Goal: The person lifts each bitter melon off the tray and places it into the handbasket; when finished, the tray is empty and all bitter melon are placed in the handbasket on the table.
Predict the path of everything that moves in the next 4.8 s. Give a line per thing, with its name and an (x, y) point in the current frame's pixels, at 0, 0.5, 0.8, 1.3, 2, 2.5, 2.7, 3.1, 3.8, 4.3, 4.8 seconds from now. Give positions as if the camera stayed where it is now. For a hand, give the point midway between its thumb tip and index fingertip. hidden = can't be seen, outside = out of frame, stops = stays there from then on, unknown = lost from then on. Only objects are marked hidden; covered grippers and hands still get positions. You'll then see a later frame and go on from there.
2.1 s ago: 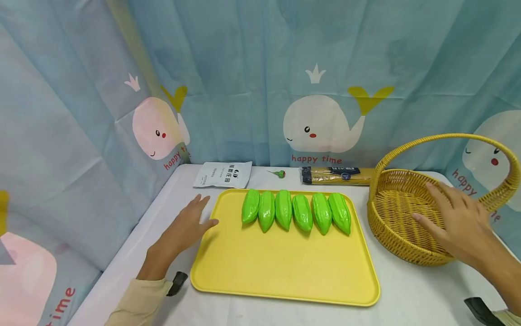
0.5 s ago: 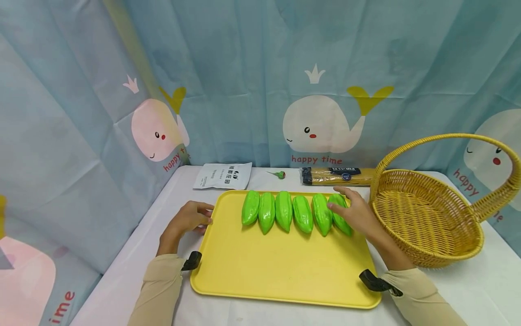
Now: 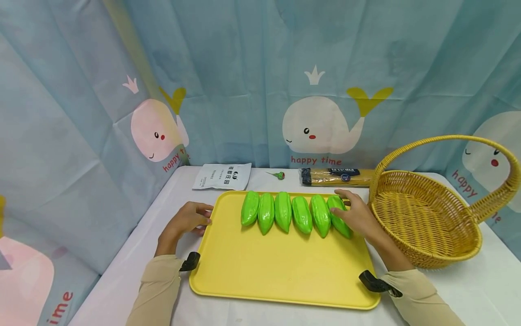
green bitter melon: (339, 216) (337, 216) (338, 217) (345, 215) (396, 218) (410, 207) (410, 198) (406, 193) (393, 200) (388, 203) (383, 202)
right hand: (329, 199) (331, 203) (332, 203) (338, 200) (391, 200) (410, 189) (411, 182) (408, 179) (393, 188) (389, 192) (387, 193)

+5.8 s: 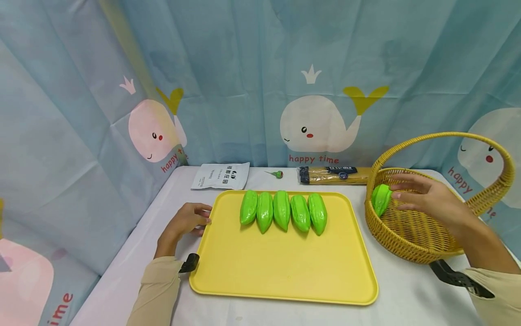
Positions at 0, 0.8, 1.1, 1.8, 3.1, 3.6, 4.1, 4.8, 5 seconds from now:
green bitter melon: (317, 213) (317, 213) (317, 213) (318, 219) (328, 223) (361, 220) (397, 204) (404, 190) (405, 192)
right hand: (390, 186) (328, 200) (318, 204) (314, 210) (321, 208) (355, 203) (396, 187) (407, 177) (407, 179)

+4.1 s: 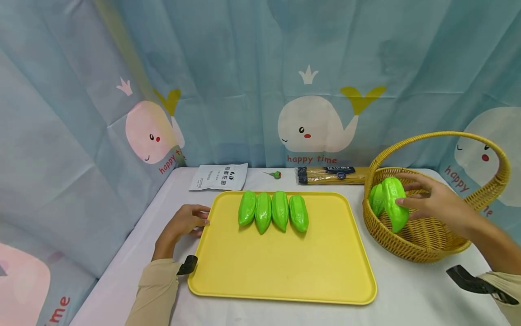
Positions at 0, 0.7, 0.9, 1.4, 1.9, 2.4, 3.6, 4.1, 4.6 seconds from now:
green bitter melon: (395, 204) (401, 190) (402, 191) (401, 199) (398, 201) stops
right hand: (393, 187) (404, 176) (404, 178) (402, 188) (399, 189) (406, 184) (361, 192) (321, 204) (300, 208)

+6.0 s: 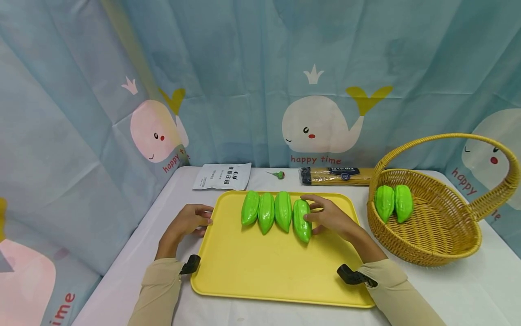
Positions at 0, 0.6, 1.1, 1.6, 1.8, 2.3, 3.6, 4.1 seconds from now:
green bitter melon: (302, 220) (302, 222) (310, 220) (343, 216) (364, 213) (403, 202) (423, 195) (424, 203)
right hand: (297, 207) (298, 208) (305, 205) (339, 199) (362, 195) (402, 184) (428, 183) (429, 186)

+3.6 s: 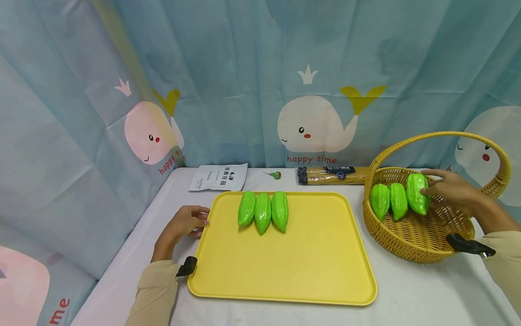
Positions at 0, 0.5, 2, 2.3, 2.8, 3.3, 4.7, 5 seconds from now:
green bitter melon: (279, 210) (279, 210) (279, 210) (279, 210) (279, 210) (279, 210) (284, 219) (291, 218)
right hand: (423, 181) (423, 184) (378, 188) (348, 189) (312, 194) (287, 204) (277, 207) (283, 203)

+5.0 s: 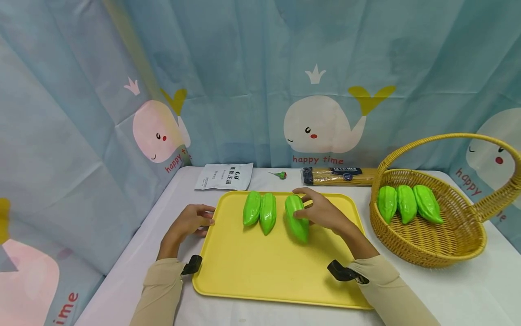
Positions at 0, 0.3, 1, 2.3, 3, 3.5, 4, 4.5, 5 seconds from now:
green bitter melon: (296, 218) (309, 219) (356, 215) (409, 213) (404, 222) stops
right hand: (288, 203) (299, 204) (347, 199) (407, 198) (402, 210) (403, 207) (408, 195) (401, 186) (354, 197)

